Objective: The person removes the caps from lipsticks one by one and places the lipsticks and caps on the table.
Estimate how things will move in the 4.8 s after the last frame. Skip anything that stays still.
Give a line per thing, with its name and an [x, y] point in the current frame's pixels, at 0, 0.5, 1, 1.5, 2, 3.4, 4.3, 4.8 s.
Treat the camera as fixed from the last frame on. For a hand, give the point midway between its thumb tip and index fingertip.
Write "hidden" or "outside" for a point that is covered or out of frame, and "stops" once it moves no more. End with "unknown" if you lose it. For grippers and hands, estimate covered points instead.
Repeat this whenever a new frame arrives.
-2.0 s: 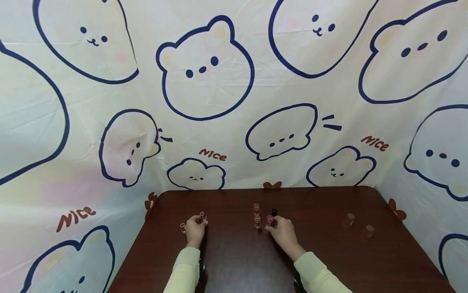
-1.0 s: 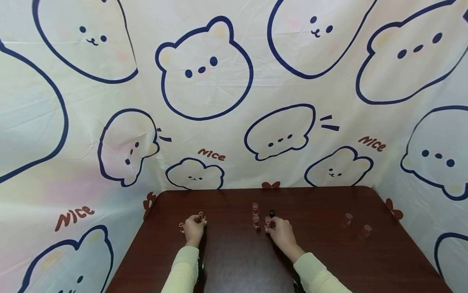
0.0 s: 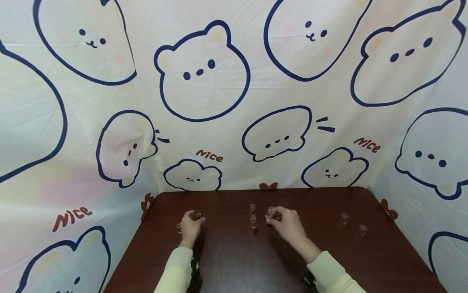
rose-gold lipstick tube: [268, 219] [271, 209] [267, 205] [265, 203] [265, 201] [262, 201] [249, 198] [244, 200]
clear pink lipstick cap: [271, 212] [276, 203] [276, 200] [277, 197] [277, 197] [274, 200] [284, 197] [291, 200]
left hand: [194, 214] [197, 206] [215, 199] [235, 200] [247, 201] [253, 203] [238, 200] [232, 201]
right hand: [263, 219] [267, 211] [266, 206] [266, 203] [265, 199] [260, 202] [271, 200] [280, 203]

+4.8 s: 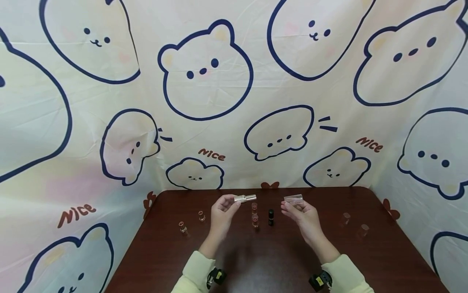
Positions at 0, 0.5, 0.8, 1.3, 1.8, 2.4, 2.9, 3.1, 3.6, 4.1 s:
rose-gold lipstick tube: [246, 199] [240, 202] [237, 204] [231, 206] [220, 208] [200, 208] [187, 210] [181, 211] [170, 219] [166, 227]
clear pink lipstick cap: [293, 199] [299, 204] [306, 206] [322, 212] [332, 218] [342, 225] [347, 227] [348, 228] [349, 231] [349, 232]
left hand: [234, 200] [228, 204] [226, 206] [220, 206] [212, 212] [194, 211] [183, 212] [177, 214] [167, 220] [165, 226]
right hand: [282, 201] [288, 207] [295, 209] [311, 215] [322, 222] [332, 230] [338, 233] [340, 236] [342, 240] [342, 241]

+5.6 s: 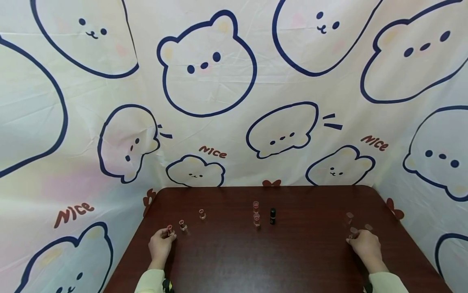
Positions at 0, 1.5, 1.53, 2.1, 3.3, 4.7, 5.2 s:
rose-gold lipstick tube: [257, 225] [257, 225] [257, 225] [257, 225] [257, 224] [261, 219] [264, 213]
clear pink lipstick cap: [257, 217] [257, 217] [257, 217] [257, 217] [257, 217] [264, 212] [270, 208]
left hand: [167, 233] [166, 234] [166, 234] [167, 235] [167, 235] [162, 228] [177, 217]
right hand: [345, 243] [285, 227] [282, 227] [257, 222] [250, 221] [256, 218] [260, 213]

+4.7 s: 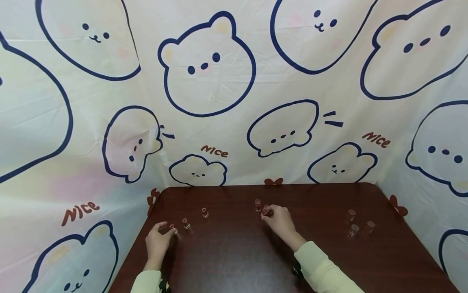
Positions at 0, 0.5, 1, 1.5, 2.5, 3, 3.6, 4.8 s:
rose-gold lipstick tube: [263, 216] [265, 211] [263, 209] [263, 205] [261, 202] [261, 201] [260, 201] [260, 205]
clear pink lipstick cap: [266, 210] [271, 205] [273, 203] [274, 201] [272, 199] [272, 200] [271, 201] [272, 205]
left hand: [166, 226] [180, 216] [202, 210] [222, 208] [247, 205] [252, 203] [254, 203] [253, 206]
right hand: [258, 216] [261, 211] [265, 209] [265, 206] [262, 202] [261, 202] [260, 202] [260, 206]

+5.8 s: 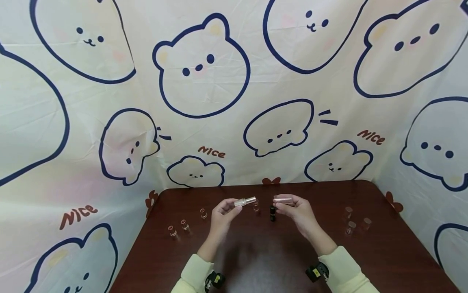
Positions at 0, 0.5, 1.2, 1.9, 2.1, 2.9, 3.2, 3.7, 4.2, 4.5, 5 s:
rose-gold lipstick tube: [245, 202] [237, 204] [229, 210] [222, 212] [218, 214] [205, 217] [203, 218] [197, 221] [196, 225] stops
clear pink lipstick cap: [282, 199] [293, 199] [311, 200] [317, 202] [320, 204] [326, 206] [327, 208] [327, 211] stops
left hand: [235, 204] [228, 207] [220, 211] [214, 214] [212, 219] [200, 221] [198, 222] [195, 225] [192, 229] stops
right hand: [272, 200] [282, 200] [302, 201] [309, 204] [312, 206] [319, 211] [322, 212] [321, 220] stops

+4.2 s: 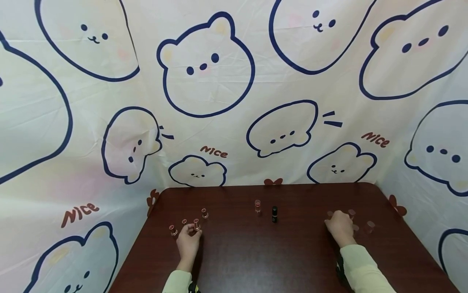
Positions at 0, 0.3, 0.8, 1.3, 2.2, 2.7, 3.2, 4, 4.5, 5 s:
left hand: [193, 228] [192, 230] [191, 230] [190, 231] [190, 232] [190, 232] [190, 232] [190, 232] [188, 229] [190, 219]
right hand: [325, 224] [325, 225] [324, 224] [324, 224] [305, 204] [275, 208] [268, 212] [267, 212] [268, 210] [269, 205]

